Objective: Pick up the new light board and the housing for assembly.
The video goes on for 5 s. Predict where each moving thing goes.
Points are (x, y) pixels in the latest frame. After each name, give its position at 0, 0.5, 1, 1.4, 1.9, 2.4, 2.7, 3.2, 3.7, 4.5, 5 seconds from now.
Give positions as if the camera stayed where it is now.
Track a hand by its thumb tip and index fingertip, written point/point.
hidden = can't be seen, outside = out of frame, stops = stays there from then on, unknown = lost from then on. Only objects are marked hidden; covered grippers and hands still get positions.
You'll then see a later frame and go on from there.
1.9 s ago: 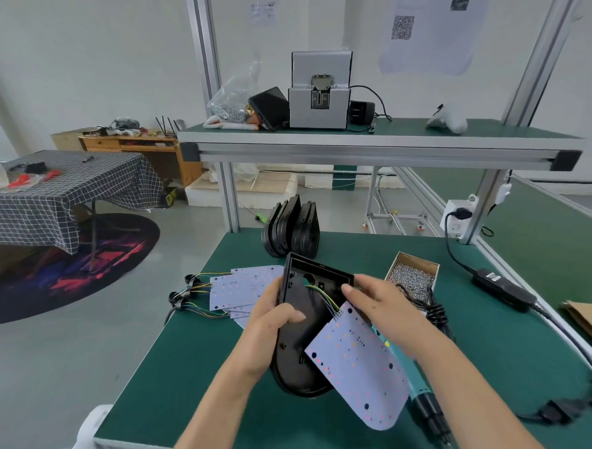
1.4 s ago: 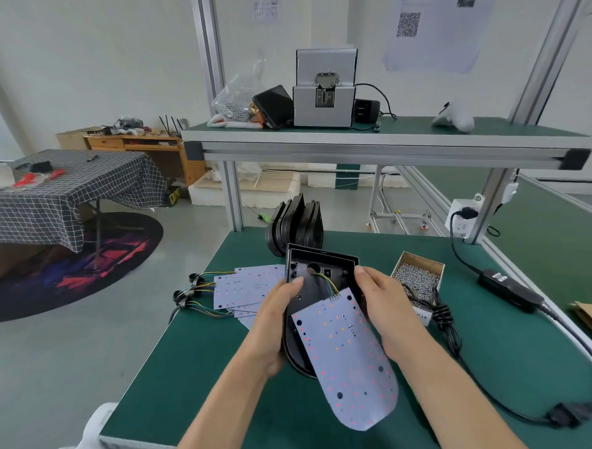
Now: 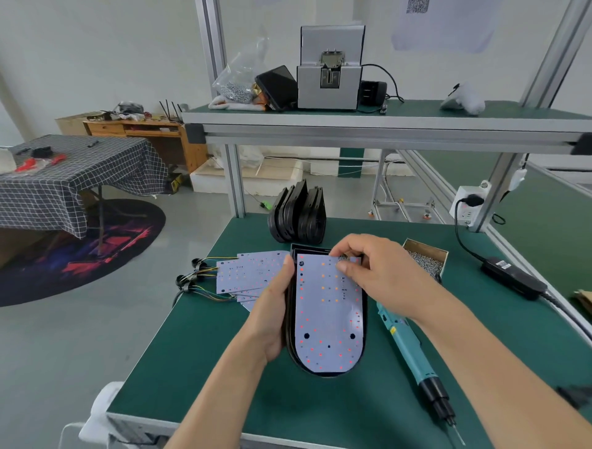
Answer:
black plastic lamp housing: (327, 310) (324, 308) (324, 309) (326, 308) (337, 315) (336, 320) (339, 322) (333, 327) (334, 328) (335, 333) (335, 334)
white LED light board with cable: (328, 312) (322, 308) (324, 309) (326, 308) (337, 316) (338, 321) (340, 323) (333, 328) (333, 330) (335, 334) (335, 335)
left hand: (289, 255)/(323, 267) (287, 254)/(323, 264) (316, 274)/(317, 277) (314, 268)/(324, 270) (322, 264)/(331, 270) (325, 264)/(323, 271) (332, 274)/(328, 272) (328, 282)/(322, 277) (328, 287)/(323, 281) (327, 288)/(324, 282) (324, 290)/(321, 283)
right hand: (340, 265)/(333, 261) (339, 263)/(332, 258) (348, 270)/(361, 237) (347, 263)/(336, 266) (349, 264)/(340, 266) (342, 273)/(340, 273) (344, 271)/(342, 281) (333, 278)/(331, 279) (341, 285)/(334, 287) (343, 282)/(339, 290) (334, 283)/(333, 289)

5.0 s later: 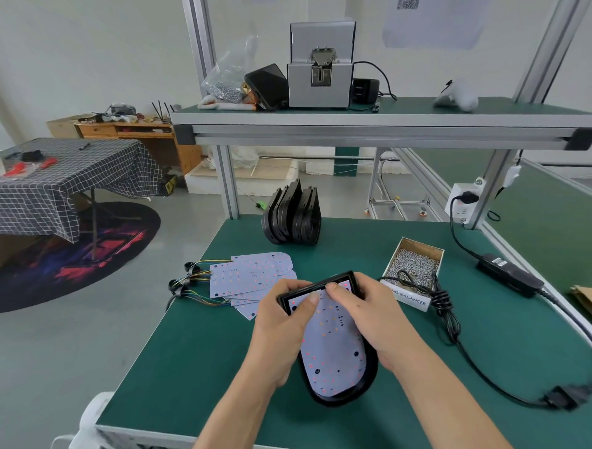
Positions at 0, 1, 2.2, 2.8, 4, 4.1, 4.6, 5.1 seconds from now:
black plastic lamp housing: (330, 338) (334, 335) (338, 329) (337, 321) (324, 305) (323, 305) (332, 317) (333, 320)
white LED light board with cable: (330, 339) (335, 336) (339, 331) (338, 323) (324, 307) (323, 306) (333, 319) (334, 321)
left hand: (318, 293)/(315, 286) (315, 293)/(313, 287) (312, 291)/(309, 279) (320, 282)/(311, 271) (303, 275)/(294, 265) (301, 275)/(293, 266) (316, 279)/(306, 269) (316, 280)/(308, 270)
right hand: (329, 285)/(328, 292) (331, 286)/(331, 277) (340, 280)/(340, 276) (338, 273)/(340, 272) (352, 316)/(347, 316) (352, 315)/(347, 319) (343, 272)/(344, 285) (338, 266)/(354, 288)

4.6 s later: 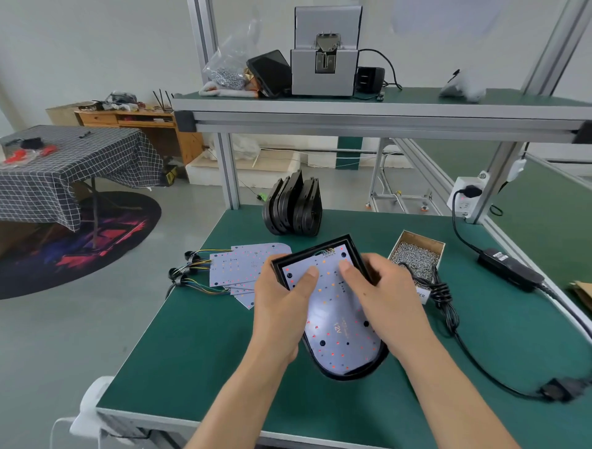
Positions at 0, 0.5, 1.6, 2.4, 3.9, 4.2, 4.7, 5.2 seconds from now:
black plastic lamp housing: (331, 306) (333, 309) (334, 314) (352, 324) (380, 325) (340, 306) (339, 324) (345, 327)
white LED light board with cable: (332, 308) (333, 311) (336, 315) (351, 325) hidden hidden hidden hidden
left hand: (316, 269)/(306, 259) (316, 269)/(309, 259) (308, 274)/(304, 265) (296, 255)/(328, 268) (321, 268)/(317, 282) (334, 262)/(326, 277) (336, 273)/(336, 286) (346, 271)/(342, 281)
right hand: (343, 262)/(344, 275) (338, 256)/(354, 279) (338, 261)/(364, 284) (351, 270)/(341, 281) (357, 295)/(343, 298) (371, 289)/(354, 287) (347, 290)/(338, 278) (352, 291)/(352, 285)

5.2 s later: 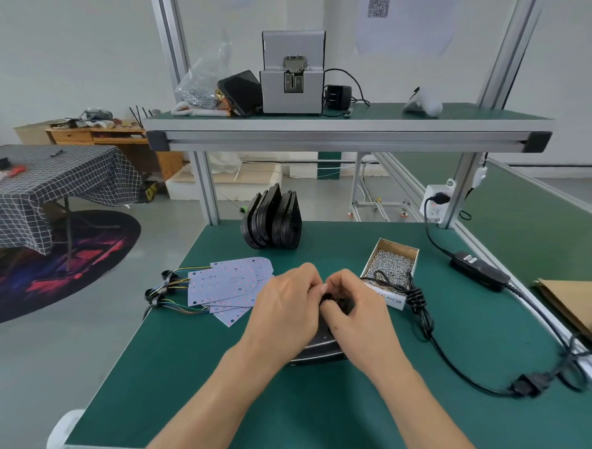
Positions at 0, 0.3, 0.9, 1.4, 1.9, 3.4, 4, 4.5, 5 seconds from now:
black plastic lamp housing: (321, 339) (319, 340) (316, 341) (314, 348) (305, 345) (305, 350) (308, 350) (313, 327) (320, 323)
left hand: (320, 283)/(316, 294) (321, 285)/(316, 295) (317, 287)/(316, 299) (317, 287)/(315, 300) (311, 274)/(308, 289) (313, 285)/(313, 299) (314, 287)/(312, 304) (282, 249)/(282, 265) (276, 261)/(280, 253)
right hand: (326, 303)/(326, 297) (320, 302)/(319, 299) (329, 311)/(313, 303) (328, 313)/(310, 297) (319, 306)/(308, 293) (319, 325)/(307, 316) (321, 325)/(304, 318) (305, 330)/(319, 278) (329, 289)/(318, 275)

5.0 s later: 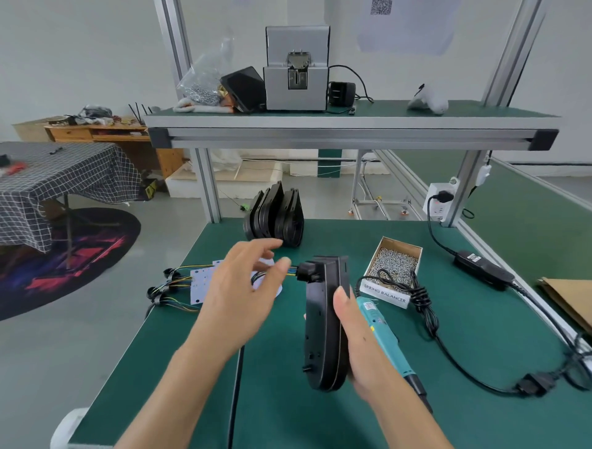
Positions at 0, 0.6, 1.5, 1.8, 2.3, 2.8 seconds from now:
black plastic lamp housing: (326, 322) (335, 331) (327, 337) (321, 336) (322, 335) (330, 340)
left hand: (281, 259)/(286, 252) (299, 281)/(305, 274) (294, 280)/(291, 261) (296, 280)/(296, 261) (297, 285)/(299, 266) (299, 290)/(299, 270)
right hand: (335, 288)/(323, 274) (342, 288)/(307, 292) (332, 279)/(301, 283) (325, 284)/(294, 281) (349, 284)/(304, 264) (341, 277)/(319, 246)

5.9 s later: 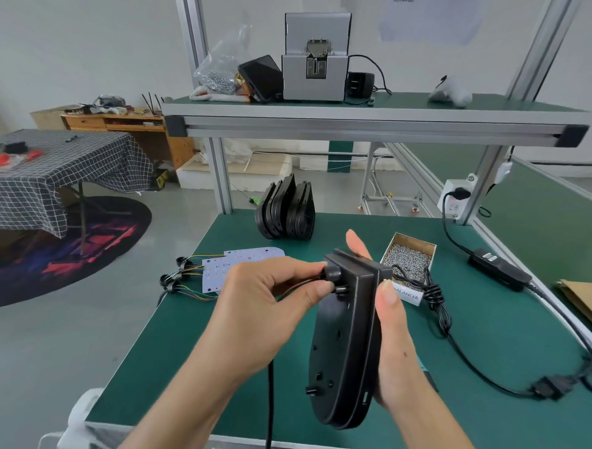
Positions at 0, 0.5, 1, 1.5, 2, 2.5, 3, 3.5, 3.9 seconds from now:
black plastic lamp housing: hidden hidden (342, 340) (341, 328) (324, 323) (326, 337) (330, 341) (320, 310) (319, 319)
white LED light board with cable: hidden hidden hidden (348, 338) (324, 325) (326, 338) (330, 342) (319, 311) (320, 321)
left hand: (324, 286)/(331, 263) (324, 288)/(333, 260) (326, 287)/(334, 263) (291, 297)/(298, 297) (300, 328)/(307, 319) (308, 295)/(315, 308) (308, 303)/(321, 311) (303, 276)/(299, 293) (303, 321)/(307, 311)

